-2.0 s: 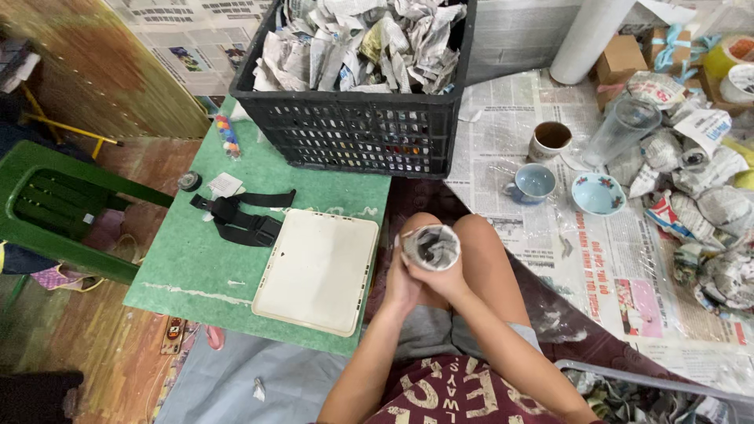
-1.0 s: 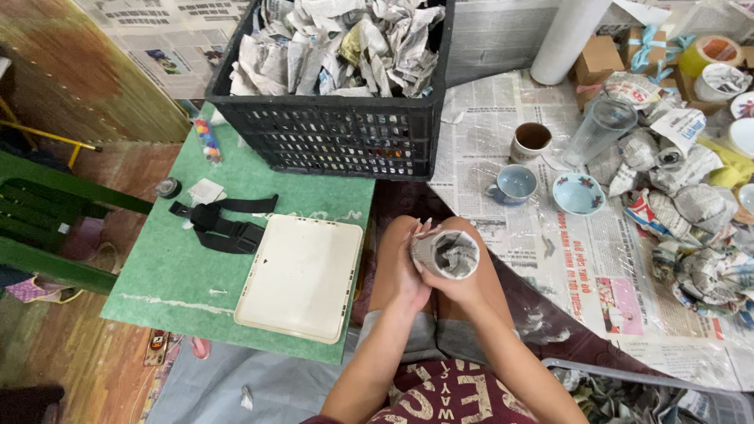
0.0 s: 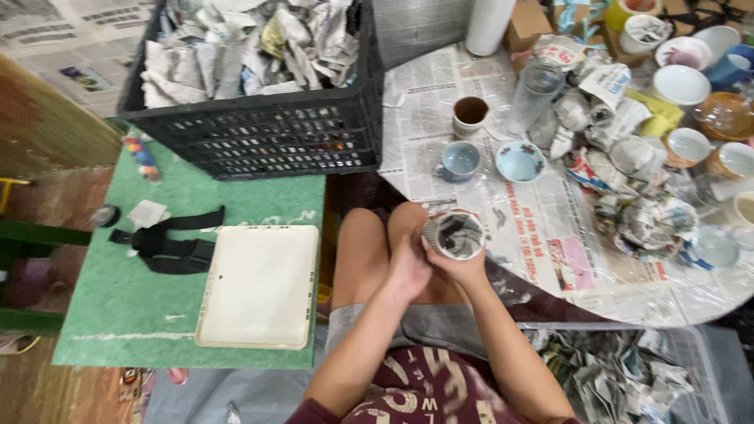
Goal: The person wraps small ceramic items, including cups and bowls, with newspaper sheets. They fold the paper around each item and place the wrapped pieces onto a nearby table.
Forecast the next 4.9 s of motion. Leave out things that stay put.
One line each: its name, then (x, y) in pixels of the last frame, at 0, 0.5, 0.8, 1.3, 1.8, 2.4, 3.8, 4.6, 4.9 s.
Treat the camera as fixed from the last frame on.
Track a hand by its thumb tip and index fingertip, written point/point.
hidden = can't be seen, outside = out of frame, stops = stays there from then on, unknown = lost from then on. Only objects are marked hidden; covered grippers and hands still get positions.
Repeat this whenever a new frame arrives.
ribbed grey mug stuffed with newspaper: (454, 236) (547, 229) (584, 194) (578, 182) (588, 175) (599, 171) stops
left hand: (415, 227)/(437, 222) (506, 210)/(516, 211) (525, 211)/(532, 212) (549, 188)/(545, 180) (591, 181)/(590, 164) (557, 200)/(554, 188) (320, 109)/(321, 95) (239, 71)/(228, 56) (280, 64)/(280, 48)
right hand: (427, 250)/(445, 218) (519, 224)/(539, 215) (559, 183)/(587, 176) (556, 176)/(593, 170) (583, 170)/(621, 163) (580, 168)/(613, 166) (374, 112)/(376, 85) (283, 77)/(284, 65) (294, 45)/(295, 41)

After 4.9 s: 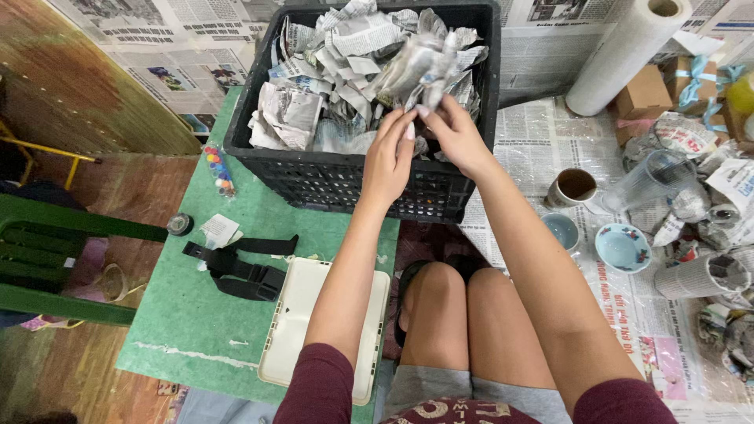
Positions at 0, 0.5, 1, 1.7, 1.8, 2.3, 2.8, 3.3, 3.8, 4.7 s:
newspaper sheet with red and blue masthead: (419, 71) (428, 68) (439, 144) (496, 302) (492, 311) (511, 339) (494, 337) (490, 337) stops
left hand: (409, 133)/(411, 114) (379, 131)/(377, 112) (420, 215)/(394, 186) (467, 299)/(472, 294) (468, 305)/(470, 301) (502, 349)/(491, 347) (419, 319)/(415, 314) (418, 314)/(410, 311) (484, 333)/(488, 312) (537, 369)/(527, 315)
right hand: (424, 111)/(421, 103) (450, 112)/(479, 79) (492, 168)/(515, 139) (538, 272)/(540, 262) (534, 288)/(559, 270) (543, 335)/(527, 324) (572, 327)/(563, 325) (564, 323)/(578, 323) (561, 328)/(580, 328) (544, 345)/(551, 319)

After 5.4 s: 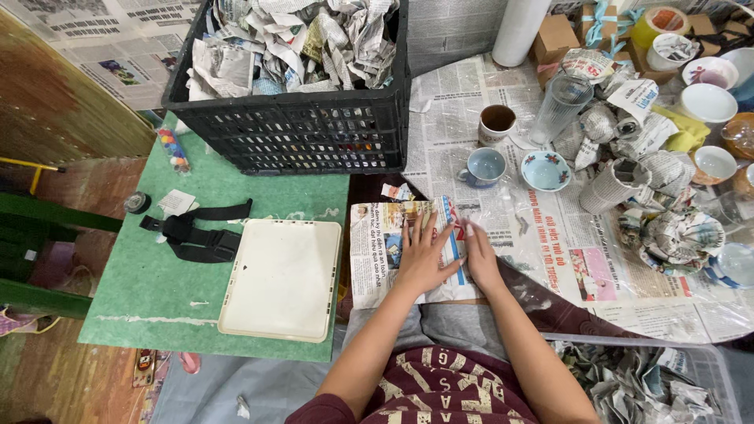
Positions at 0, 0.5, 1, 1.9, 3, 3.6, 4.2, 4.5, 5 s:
small blue cup with handle: (484, 167) (486, 169) (508, 169) (449, 234) (400, 247) (410, 250) stops
newspaper sheet with red and blue masthead: (412, 250) (419, 251) (419, 250) (410, 270) (402, 261) (421, 243) (405, 250) (410, 260) (410, 256)
left hand: (460, 263)/(451, 224) (462, 264)/(456, 228) (461, 265)/(455, 227) (370, 258)/(349, 245) (347, 230)/(346, 228) (396, 247)/(398, 239) (407, 268)/(402, 258) stops
right hand: (471, 232)/(466, 220) (476, 188)/(488, 172) (493, 197)/(505, 194) (451, 262)/(457, 251) (411, 274)/(418, 260) (411, 272)/(418, 255) (402, 216)/(405, 182) (400, 221)/(392, 203) (412, 220)/(410, 202)

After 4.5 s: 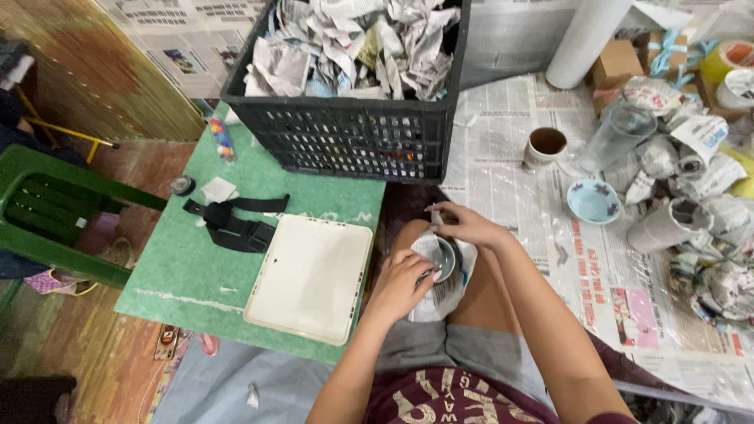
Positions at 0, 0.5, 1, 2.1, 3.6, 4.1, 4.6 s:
newspaper sheet with red and blue masthead: (443, 269) (442, 264) (450, 267) (448, 272) (430, 275) (432, 282) (435, 279)
left hand: (434, 276)/(431, 266) (436, 275)/(432, 263) (444, 271)/(437, 263) (435, 276)/(430, 262) (425, 242)/(438, 226) (428, 242)/(439, 228) (421, 242)/(429, 233)
right hand: (437, 227)/(429, 208) (448, 228)/(447, 209) (448, 235)/(442, 224) (443, 243)/(431, 233) (471, 260)/(465, 235) (441, 263)/(437, 242) (450, 250)/(456, 222)

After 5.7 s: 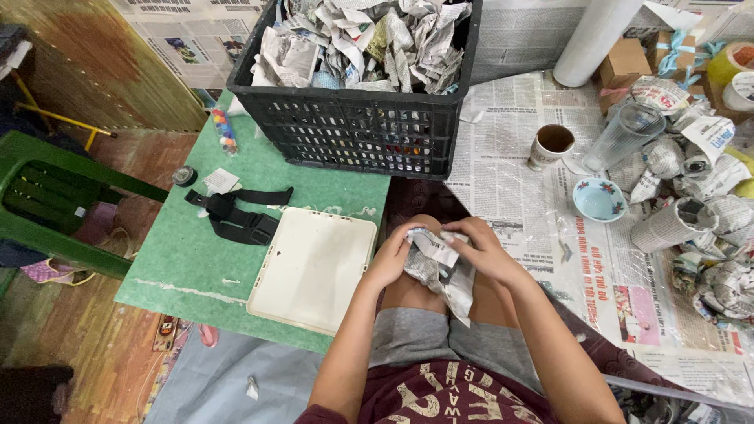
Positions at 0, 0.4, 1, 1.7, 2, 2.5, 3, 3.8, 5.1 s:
newspaper sheet with red and blue masthead: (438, 266) (435, 264) (434, 260) (430, 253) (425, 250) (425, 249) (425, 248) (410, 247) (482, 280)
left hand: (410, 239)/(420, 225) (401, 247)/(412, 225) (417, 246)/(416, 236) (423, 248)/(421, 238) (422, 245)/(418, 235) (422, 248)/(416, 237) (422, 246)/(417, 229) (401, 245)/(411, 225) (464, 244)/(466, 220)
right hand: (448, 240)/(444, 229) (450, 254)/(442, 238) (436, 249)/(435, 240) (452, 239)/(446, 236) (447, 245)/(435, 233) (439, 246)/(437, 228) (438, 252)/(437, 234) (421, 267)/(418, 253) (512, 252)/(511, 272)

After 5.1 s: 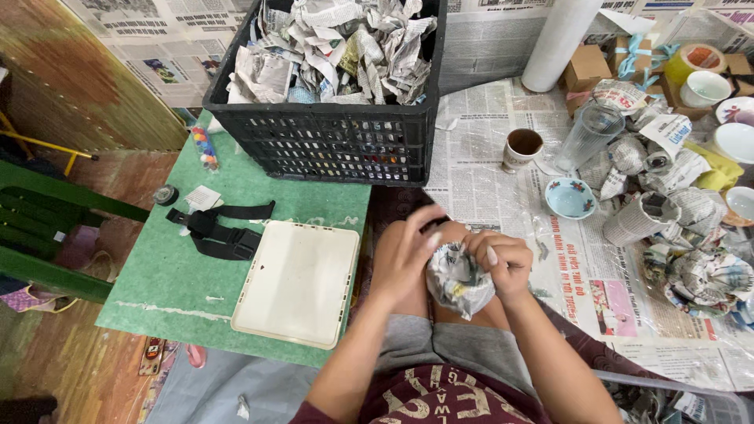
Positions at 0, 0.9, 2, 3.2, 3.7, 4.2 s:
newspaper sheet with red and blue masthead: (459, 279) (479, 255) (471, 259) (473, 253) (467, 256) (466, 253)
left hand: (440, 244)/(441, 221) (463, 240)/(467, 230) (459, 242)/(465, 228) (452, 238)/(461, 230) (474, 286)/(468, 265) (476, 286)/(472, 268)
right hand: (485, 250)/(486, 269) (481, 238)/(491, 221) (482, 244)/(480, 235) stops

